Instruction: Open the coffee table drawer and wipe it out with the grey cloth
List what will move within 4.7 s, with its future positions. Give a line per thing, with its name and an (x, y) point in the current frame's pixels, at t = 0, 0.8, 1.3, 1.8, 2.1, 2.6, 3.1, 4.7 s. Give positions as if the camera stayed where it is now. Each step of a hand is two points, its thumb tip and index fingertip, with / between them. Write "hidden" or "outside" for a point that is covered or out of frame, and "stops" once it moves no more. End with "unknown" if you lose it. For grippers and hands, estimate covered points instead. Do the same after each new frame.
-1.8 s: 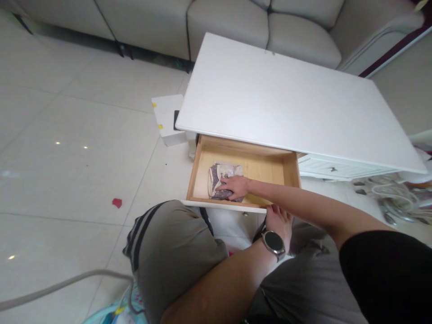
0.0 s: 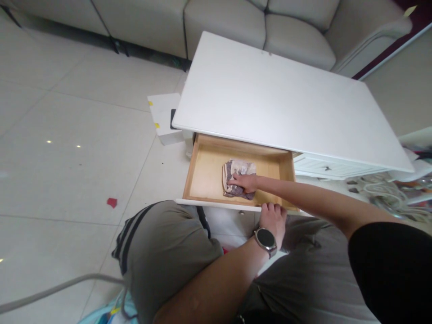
grey patterned cloth: (238, 178) (213, 162) (245, 162) (273, 164) (276, 164) (283, 188) (280, 162) (262, 192)
right hand: (244, 193)/(229, 185) (209, 176)/(202, 163) (245, 175)/(237, 161) (279, 170)/(273, 171) (278, 175)/(276, 176) (296, 193)/(287, 194) (293, 168)/(282, 162) (268, 200)/(260, 200)

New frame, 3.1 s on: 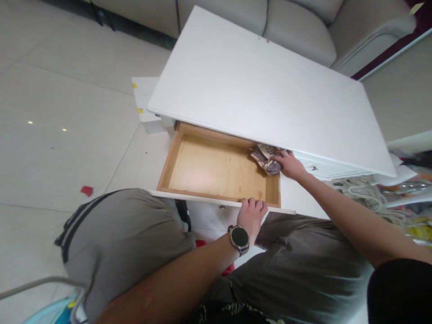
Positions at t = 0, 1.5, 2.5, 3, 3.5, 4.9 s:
grey patterned cloth: (267, 158) (245, 189) (179, 179) (236, 172) (241, 169) (230, 168)
left hand: (260, 212)/(264, 204) (258, 226)/(264, 218) (264, 223)/(279, 212) (262, 227)/(266, 226) unknown
right hand: (280, 166)/(269, 159) (250, 197)/(242, 196) (184, 189)/(178, 185) (245, 178)/(236, 166) (248, 169)/(256, 154) (264, 168)/(257, 164)

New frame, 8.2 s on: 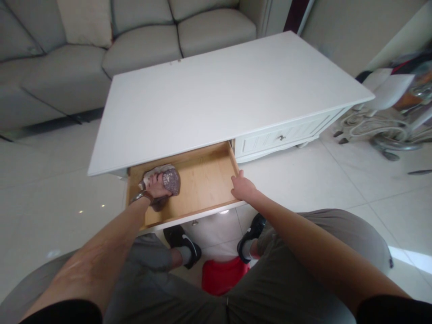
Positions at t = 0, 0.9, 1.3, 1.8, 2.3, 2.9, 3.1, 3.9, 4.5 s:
grey patterned cloth: (161, 184) (191, 180) (214, 174) (219, 182) (198, 179) (166, 187) (191, 184) (216, 170) (166, 179)
left hand: (169, 194)/(161, 174) (201, 195)/(192, 169) (225, 190)/(218, 163) (230, 201)/(229, 174) (209, 192)/(203, 167) (181, 195)/(169, 177) (202, 197)/(195, 173) (229, 178)/(226, 158) (171, 191)/(168, 170)

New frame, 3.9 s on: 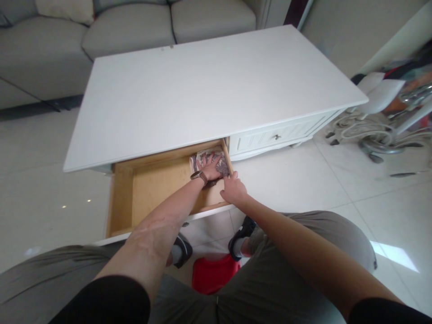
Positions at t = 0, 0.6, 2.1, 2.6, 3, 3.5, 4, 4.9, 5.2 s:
grey patterned cloth: (209, 167) (156, 176) (214, 175) (214, 179) (189, 184) (149, 192) (151, 193) (153, 195) (164, 190)
left hand: (222, 176)/(220, 155) (161, 189)/(157, 167) (225, 187)/(216, 167) (224, 197)/(220, 170) (189, 200)/(191, 176) (154, 203)/(156, 184) unknown

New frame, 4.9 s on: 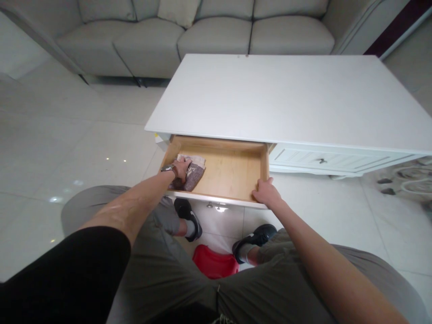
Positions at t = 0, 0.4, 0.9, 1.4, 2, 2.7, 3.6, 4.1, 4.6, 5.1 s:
grey patterned cloth: (189, 172) (199, 171) (218, 175) (227, 176) (239, 177) (247, 178) (246, 170) (246, 166) (240, 162) (187, 159)
left hand: (183, 184)/(190, 164) (194, 186)/(202, 163) (215, 192)/(223, 168) unknown

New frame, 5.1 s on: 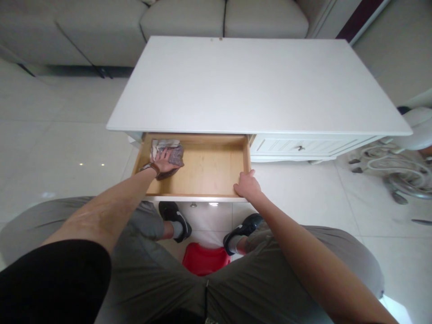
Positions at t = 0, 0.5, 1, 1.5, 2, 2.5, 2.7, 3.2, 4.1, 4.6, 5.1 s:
grey patterned cloth: (166, 157) (181, 158) (230, 166) (227, 165) (204, 165) (180, 165) (198, 164) (230, 167) (213, 170) (165, 169) (168, 173)
left hand: (183, 165)/(173, 150) (201, 166)/(188, 153) (244, 180)/(244, 166) (233, 183)/(234, 162) unknown

